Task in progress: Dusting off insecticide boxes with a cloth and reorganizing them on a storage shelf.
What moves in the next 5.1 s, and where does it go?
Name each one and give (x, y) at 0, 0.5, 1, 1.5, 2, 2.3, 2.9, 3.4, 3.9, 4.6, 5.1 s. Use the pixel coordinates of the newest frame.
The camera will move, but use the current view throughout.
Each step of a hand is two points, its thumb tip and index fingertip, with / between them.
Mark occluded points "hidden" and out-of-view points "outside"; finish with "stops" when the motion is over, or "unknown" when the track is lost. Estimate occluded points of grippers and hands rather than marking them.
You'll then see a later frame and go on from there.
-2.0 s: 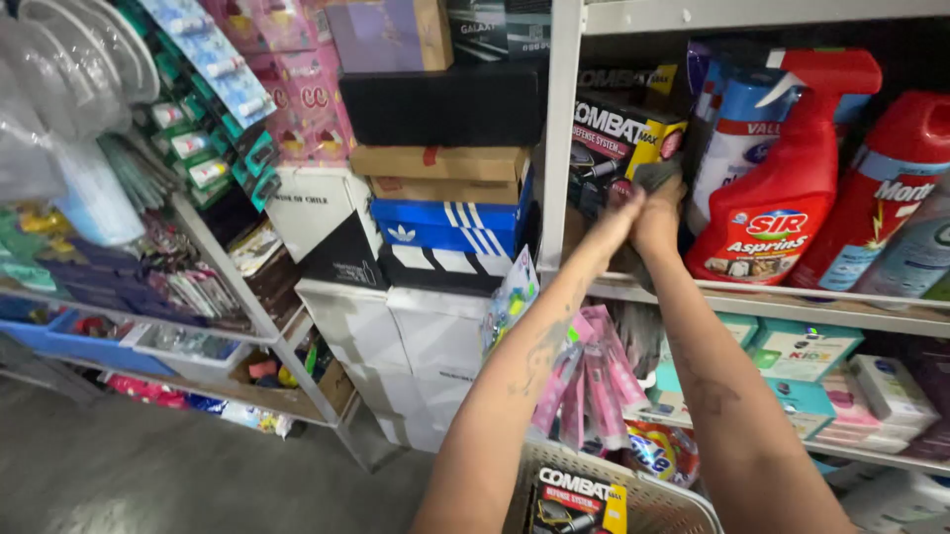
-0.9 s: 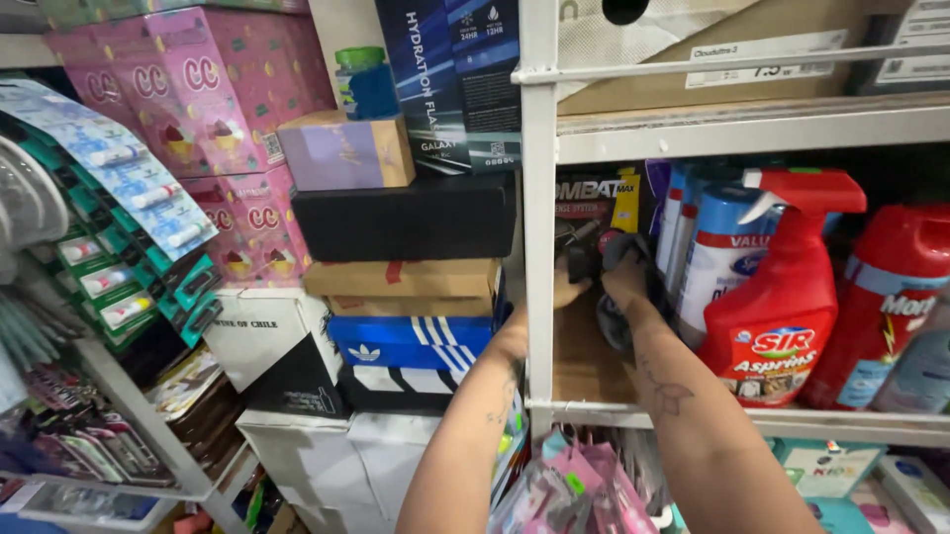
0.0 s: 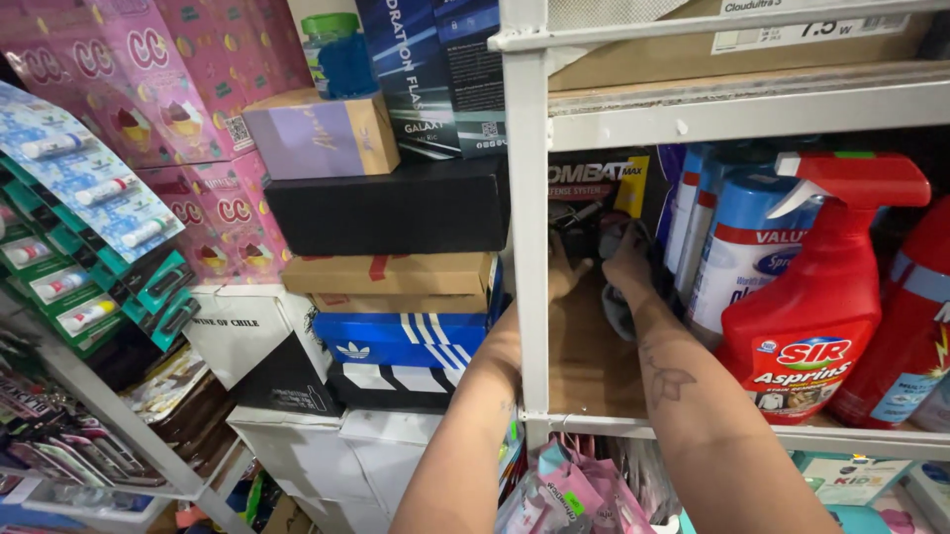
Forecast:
gray cloth: (620, 282) (613, 263) outside outside outside outside outside outside outside outside outside
left hand: (591, 260)/(552, 232) (584, 251)/(557, 245) outside outside outside outside outside outside outside outside outside
right hand: (614, 262)/(633, 224) (611, 250)/(623, 247) outside outside outside outside outside outside outside outside outside

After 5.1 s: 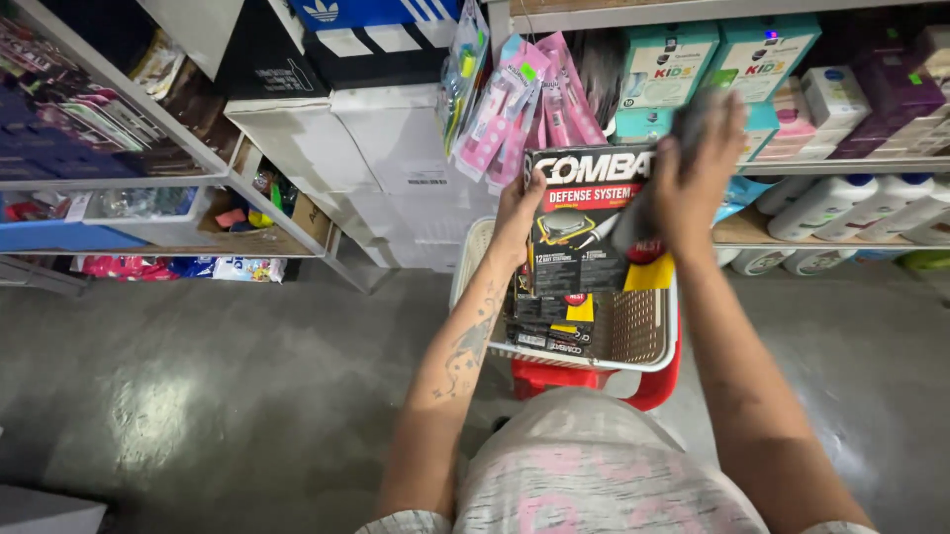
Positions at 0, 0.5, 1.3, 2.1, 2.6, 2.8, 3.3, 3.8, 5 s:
gray cloth: (665, 178) (768, 215) (612, 193) (593, 211) (656, 205) (702, 227) (707, 169) (642, 183) (640, 165)
black and yellow Combat box: (600, 220) (694, 132) (669, 218) (593, 145) (585, 155) (646, 147) (641, 182) (630, 213) (601, 209)
left hand: (539, 174)/(547, 178) (626, 160)/(548, 98) (599, 249)/(596, 206) (535, 155)/(520, 142) (529, 174)/(519, 155) (589, 171)/(523, 116) (613, 205)/(602, 179) (588, 222)/(585, 209) (580, 219)/(573, 191)
right hand: (664, 137)/(712, 97) (738, 191)/(791, 165) (591, 172)/(598, 129) (560, 218)/(554, 172) (643, 161)/(654, 135) (702, 179)/(751, 147) (701, 153)/(722, 113) (650, 134)/(657, 107) (638, 150)/(656, 101)

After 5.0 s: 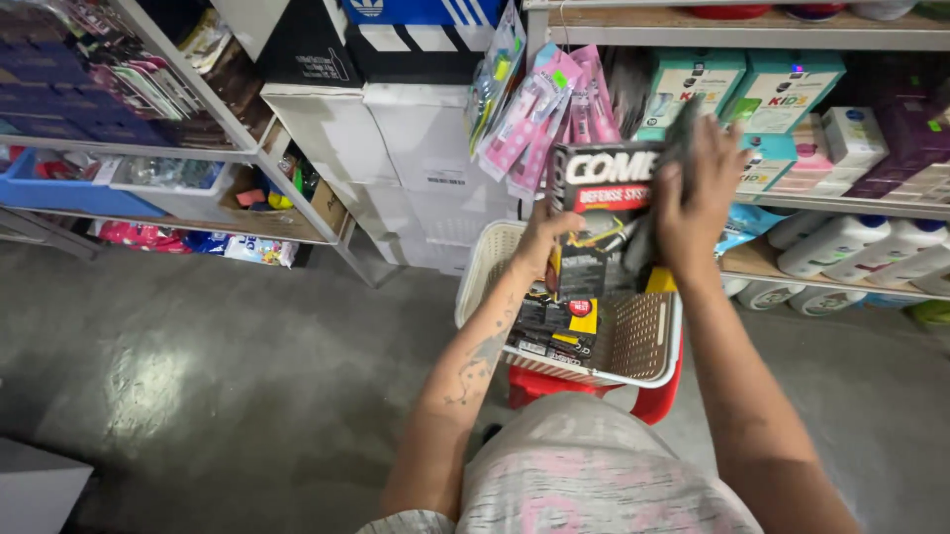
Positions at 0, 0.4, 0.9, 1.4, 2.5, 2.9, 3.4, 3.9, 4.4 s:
gray cloth: (668, 178) (665, 167) (624, 175) (713, 170) (611, 179) (654, 166) (676, 157) (695, 184) (668, 192)
black and yellow Combat box: (623, 220) (613, 219) (641, 209) (609, 201) (633, 221) (636, 215) (624, 209) (614, 197) (666, 183)
left hand: (602, 227)/(596, 199) (584, 219)/(583, 196) (586, 186)/(586, 182) (542, 174)/(542, 162) (553, 166)/(579, 185) (560, 174)/(588, 183) (577, 180)/(577, 175) (544, 169)/(557, 163) (647, 234)/(647, 208)
right hand: (668, 163)/(691, 117) (684, 139)/(693, 106) (615, 163)/(637, 116) (688, 182)/(702, 165) (614, 183)/(610, 144) (652, 158)/(658, 116) (665, 163)/(690, 122) (667, 171)/(716, 142) (631, 234)/(666, 189)

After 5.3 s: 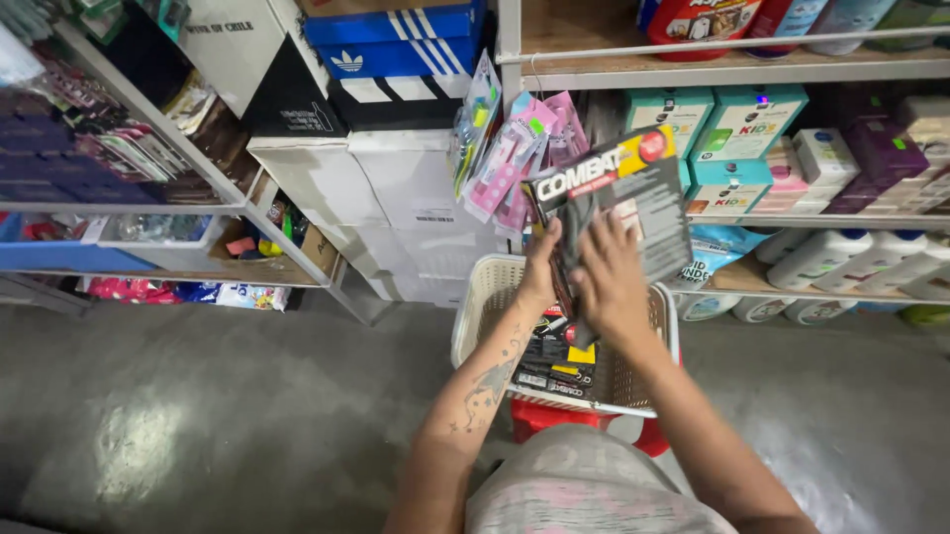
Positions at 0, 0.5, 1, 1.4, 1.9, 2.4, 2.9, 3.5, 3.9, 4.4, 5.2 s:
gray cloth: (579, 282) (614, 234) (810, 220) (725, 173) (627, 198) (532, 178) (536, 236) (705, 186) (766, 91) outside outside
black and yellow Combat box: (612, 215) (640, 209) (688, 219) (670, 241) (585, 216) (600, 264) (618, 207) (687, 165) (697, 140) outside outside
left hand: (556, 209)/(562, 205) (566, 193)/(616, 192) (604, 224)/(569, 159) (600, 223)/(608, 207) (517, 201)/(530, 180) (537, 248)/(535, 218) (513, 199)/(531, 199) (587, 142)/(592, 133) (608, 111)/(614, 88) outside outside
right hand: (574, 269)/(578, 229) (564, 298)/(616, 218) (774, 253)/(805, 184) (720, 169)/(744, 117) (618, 209)/(634, 171) (526, 184)/(530, 184) (535, 270)/(530, 239) (698, 204)/(709, 172) (734, 118)/(784, 62) outside outside

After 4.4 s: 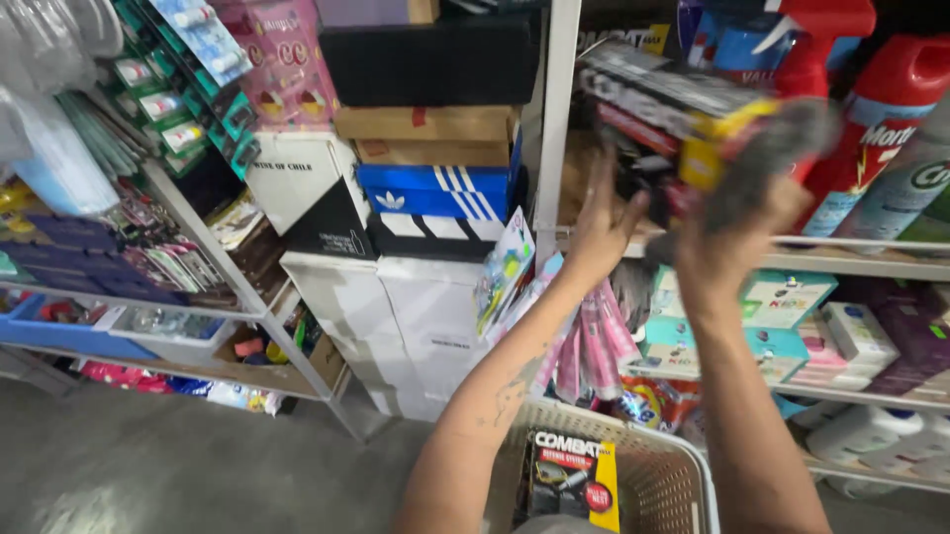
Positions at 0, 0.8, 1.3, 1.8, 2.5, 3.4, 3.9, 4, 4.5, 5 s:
gray cloth: (757, 171) (638, 129) (612, 143) (616, 136) (610, 166) (646, 526) outside outside (712, 483) (641, 491)
black and yellow Combat box: (675, 133) (601, 90) (618, 73) (616, 72) (616, 94) hidden hidden hidden hidden hidden
black and yellow Combat box: (573, 479) hidden hidden hidden hidden (593, 511) outside outside (675, 509) (656, 492)
left hand: (645, 201)/(611, 149) (589, 123)/(547, 108) (582, 156)/(585, 137) (597, 131)/(577, 93) (590, 126)/(573, 102) (571, 522)/(551, 508) outside outside outside/(654, 522) outside/(635, 511)
right hand: (694, 191)/(762, 154) (617, 144)/(659, 100) (631, 123)/(657, 95) (624, 122)/(650, 79) (610, 143)/(617, 116) (649, 513)/(653, 506) outside outside (711, 487)/(735, 469) (649, 503)/(652, 467)

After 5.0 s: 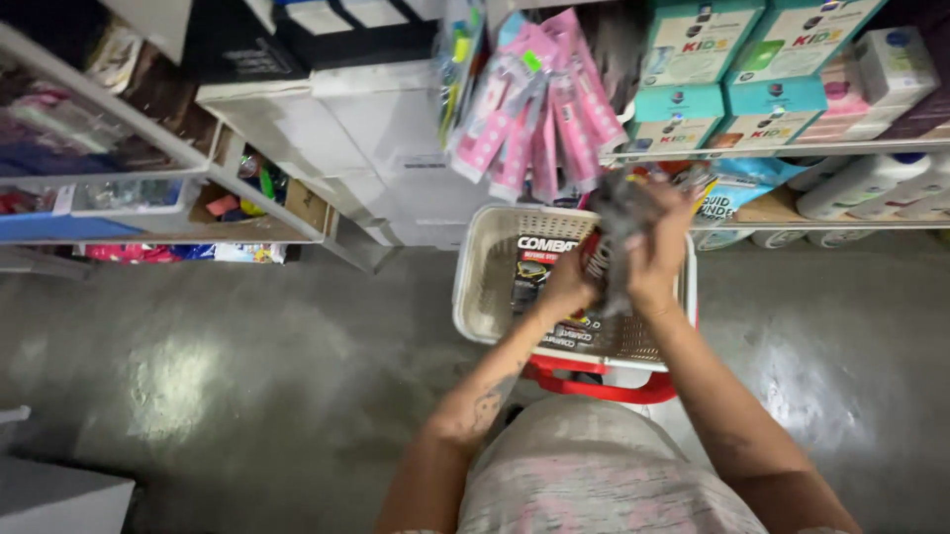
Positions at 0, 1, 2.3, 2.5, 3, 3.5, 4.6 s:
gray cloth: (620, 230) (645, 198) (648, 223) (698, 199) (652, 200) (630, 215) (660, 250)
black and yellow Combat box: (638, 237) (582, 252) (695, 258) (659, 242) (689, 243) (673, 223) (695, 234)
left hand: (615, 287)/(617, 256) (519, 217)/(554, 214) (613, 214)/(629, 218) (594, 200)/(615, 201) (606, 202)/(620, 198) (597, 185)/(604, 174) (621, 218)/(630, 212)
right hand: (626, 237)/(632, 208) (641, 232)/(654, 175) (648, 197)/(667, 164) (716, 162)/(746, 114) (649, 196)/(663, 146) (626, 224)/(643, 172) (652, 262)/(680, 204)

